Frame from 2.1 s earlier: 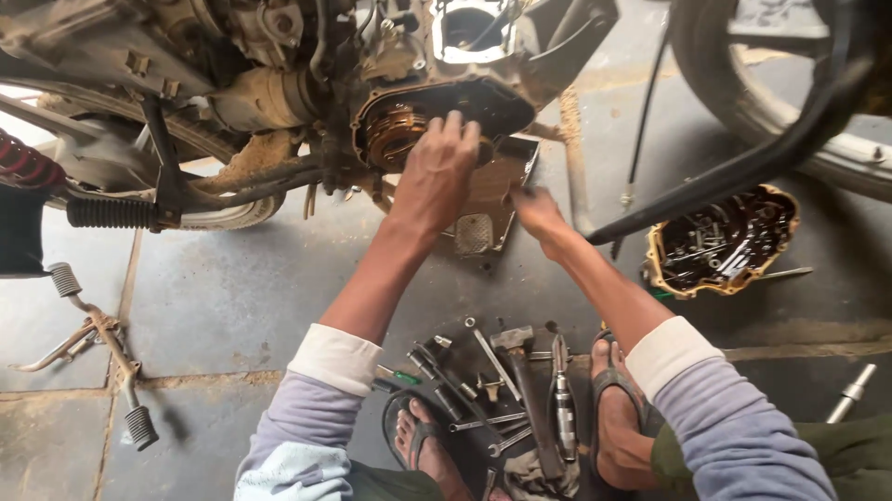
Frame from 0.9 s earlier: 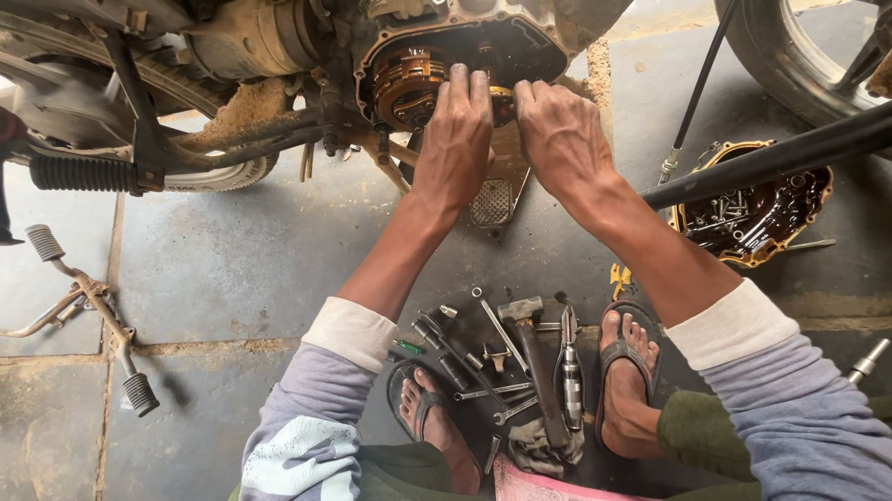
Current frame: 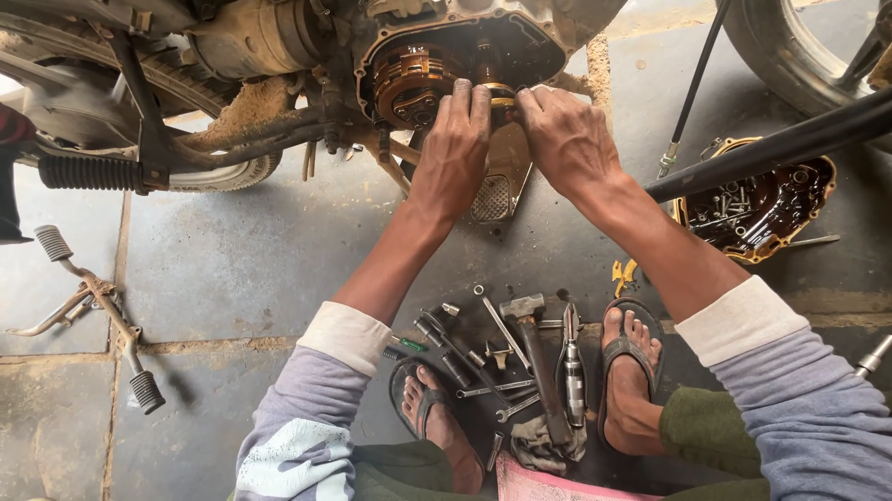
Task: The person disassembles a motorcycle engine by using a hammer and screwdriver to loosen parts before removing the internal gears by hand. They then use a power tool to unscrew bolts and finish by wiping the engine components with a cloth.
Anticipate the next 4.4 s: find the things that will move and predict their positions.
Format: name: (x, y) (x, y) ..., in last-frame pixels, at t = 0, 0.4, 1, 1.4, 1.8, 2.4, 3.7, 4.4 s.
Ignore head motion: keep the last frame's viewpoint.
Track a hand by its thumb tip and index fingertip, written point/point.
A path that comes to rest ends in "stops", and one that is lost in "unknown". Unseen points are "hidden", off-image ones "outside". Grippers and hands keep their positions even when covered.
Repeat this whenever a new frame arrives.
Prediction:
round brass-coloured rotor cap: (502, 102) (503, 110) (514, 117) (521, 118) (527, 120) (506, 144) (515, 164) (651, 152)
left hand: (466, 130)/(474, 84) (467, 142)/(476, 95) (472, 151)/(483, 105) (480, 139)/(489, 105) (490, 144)/(489, 120) (452, 165)/(444, 141) (382, 329)/(374, 296) (459, 365)/(471, 330)
right hand: (522, 113)/(526, 108) (525, 121)/(526, 110) (526, 129)/(526, 113) (526, 120)/(525, 116) (531, 127)/(524, 119) (536, 151)/(520, 143) (530, 173)/(530, 176) (650, 147)/(652, 150)

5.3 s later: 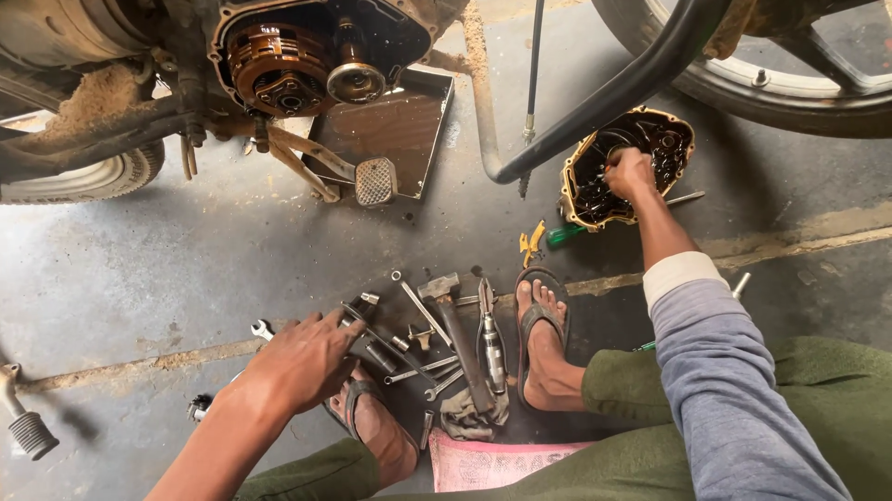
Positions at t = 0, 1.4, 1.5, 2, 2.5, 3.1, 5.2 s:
round brass-coloured rotor cap: (612, 164) (626, 189) stops
dirty grey rag: (471, 412) (384, 353) (363, 340) (371, 312) (402, 382) (450, 425) (450, 425)
small steel spanner: (445, 384) (445, 384) (445, 384) (445, 384) (445, 384) (389, 386) (385, 297)
left hand: (353, 362)/(356, 320) (346, 352)/(399, 329) (355, 349)/(399, 320) (371, 333)/(358, 318) (349, 349)/(360, 362) (450, 394)/(432, 355) (398, 309)/(397, 310)
right hand: (610, 173)/(608, 165) (383, 340)/(389, 330) (381, 341)/(385, 321) (371, 321)/(362, 338) (468, 380)/(477, 368) (768, 373)/(772, 344) unknown

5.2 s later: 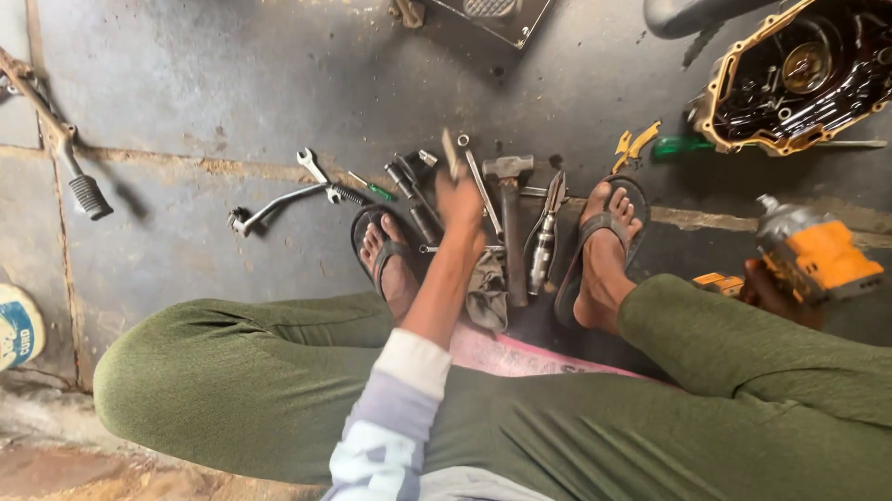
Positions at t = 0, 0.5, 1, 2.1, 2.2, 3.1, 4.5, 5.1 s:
orange cordless impact wrench: hidden hidden hidden (476, 117) (497, 109) (547, 2) (512, 32) (527, 26)
long dark socket: (424, 224) (424, 224) hidden outside outside outside outside outside
small steel spanner: (450, 153) (479, 257) (479, 257) hidden hidden hidden hidden hidden
left hand: (463, 169)/(460, 171) (448, 240)/(432, 240) (386, 195)/(374, 200) outside outside outside outside outside

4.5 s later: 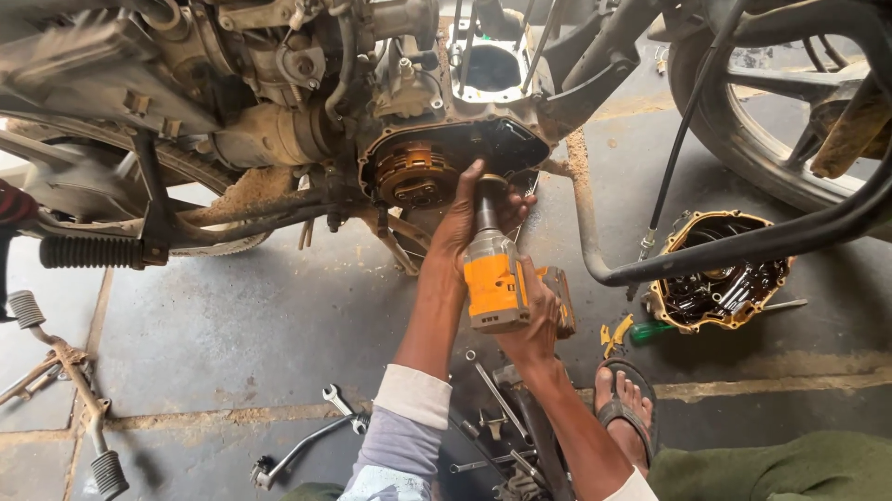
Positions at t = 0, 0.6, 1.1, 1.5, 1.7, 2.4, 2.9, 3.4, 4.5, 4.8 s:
flanged metal oil filter rotor: (491, 184) (479, 183) (496, 182) (499, 179) (498, 183) (492, 185) (486, 178) (484, 181) (482, 207) (488, 193)
orange cordless impact wrench: (495, 284) (505, 286) (508, 285) (503, 280) (505, 285) (514, 293) (528, 295) (553, 326) (804, 446) (878, 482)
long dark socket: (486, 213) (491, 214) (491, 212) (491, 208) (492, 213) (493, 212) (500, 210) (506, 229) (863, 345) (863, 345)
left hand: (477, 161)/(507, 189) (493, 171)/(509, 189) (484, 159)/(509, 185) (488, 158)/(508, 182) (489, 159)/(505, 182) (469, 172)/(507, 179) (461, 181)/(490, 172) (485, 195)/(497, 178) (472, 177)/(473, 180) (468, 173)/(477, 177)
right hand: (482, 299)/(528, 253) (486, 295)/(497, 275) (487, 296)/(506, 270) (487, 297)/(530, 253) (484, 296)/(508, 265) (492, 297)/(509, 274) (506, 303)/(501, 292) (518, 319)/(519, 310) unknown

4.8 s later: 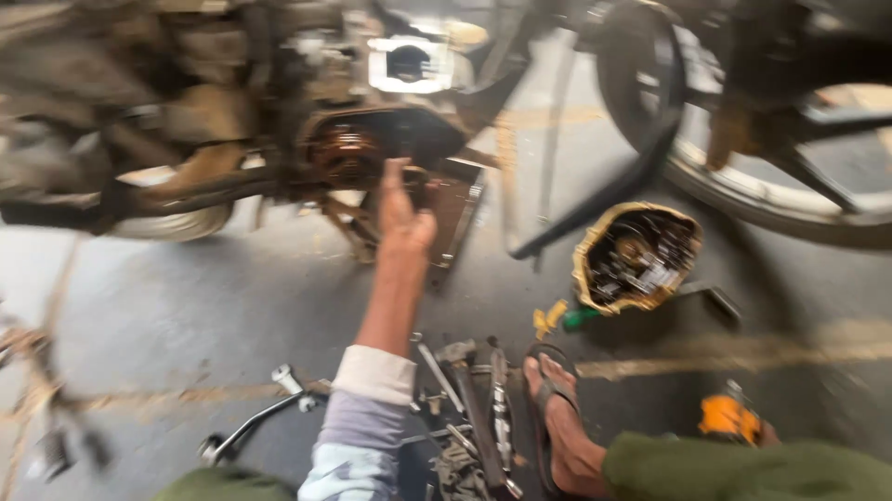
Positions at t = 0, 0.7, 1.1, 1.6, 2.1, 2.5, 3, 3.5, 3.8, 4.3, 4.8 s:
flanged metal oil filter rotor: (414, 180) (407, 225) (490, 335) (600, 246) (586, 257) stops
orange cordless impact wrench: (729, 417) (699, 417) (692, 436) stops
long dark socket: (722, 306) (722, 306) (748, 284) (709, 325) (673, 368) (629, 382) (572, 401) stops
left hand: (390, 159)/(402, 164) (409, 208)/(419, 207) (496, 311)/(501, 319) (608, 276)/(611, 243) (531, 343)/(531, 308) (363, 435)/(367, 423) (376, 446)/(380, 434) (367, 433)/(369, 416) (372, 427)/(376, 415) (380, 430)/(383, 413) (375, 434)/(375, 417)
right hand: (861, 462)/(827, 412) (728, 487)/(723, 465) (726, 302)/(755, 269) (687, 334)/(710, 329) (665, 375)/(680, 363) (595, 476)/(594, 424) outside outside outside outside outside/(671, 492)

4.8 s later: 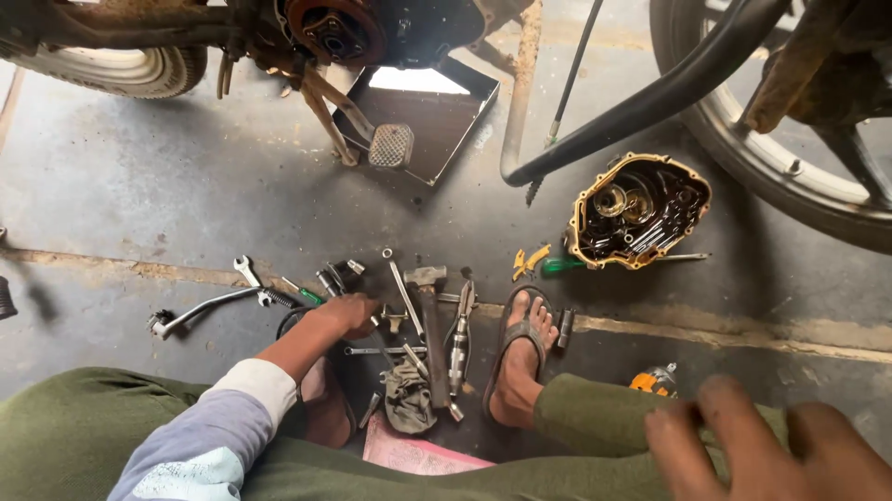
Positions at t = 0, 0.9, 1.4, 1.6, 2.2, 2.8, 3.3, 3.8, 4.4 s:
dirty grey rag: (408, 398) (408, 398) (408, 398) (408, 398) (408, 398) (408, 398) (420, 422) (415, 293) (427, 360)
left hand: (369, 326)/(370, 312) (386, 347)/(383, 326) (387, 343)/(385, 324) (387, 343)/(384, 322) (387, 343)/(385, 321) (389, 310)/(377, 298) (302, 267)/(357, 262) (358, 269)/(391, 268) (425, 318)/(425, 309)
right hand: (679, 442)/(685, 390) (620, 219)/(614, 188) (610, 216)/(616, 197) (615, 212)/(618, 196) (658, 185)/(662, 180) (606, 319)/(571, 294) (429, 431)/(428, 426) (369, 298)/(363, 279) (477, 107)/(462, 116)

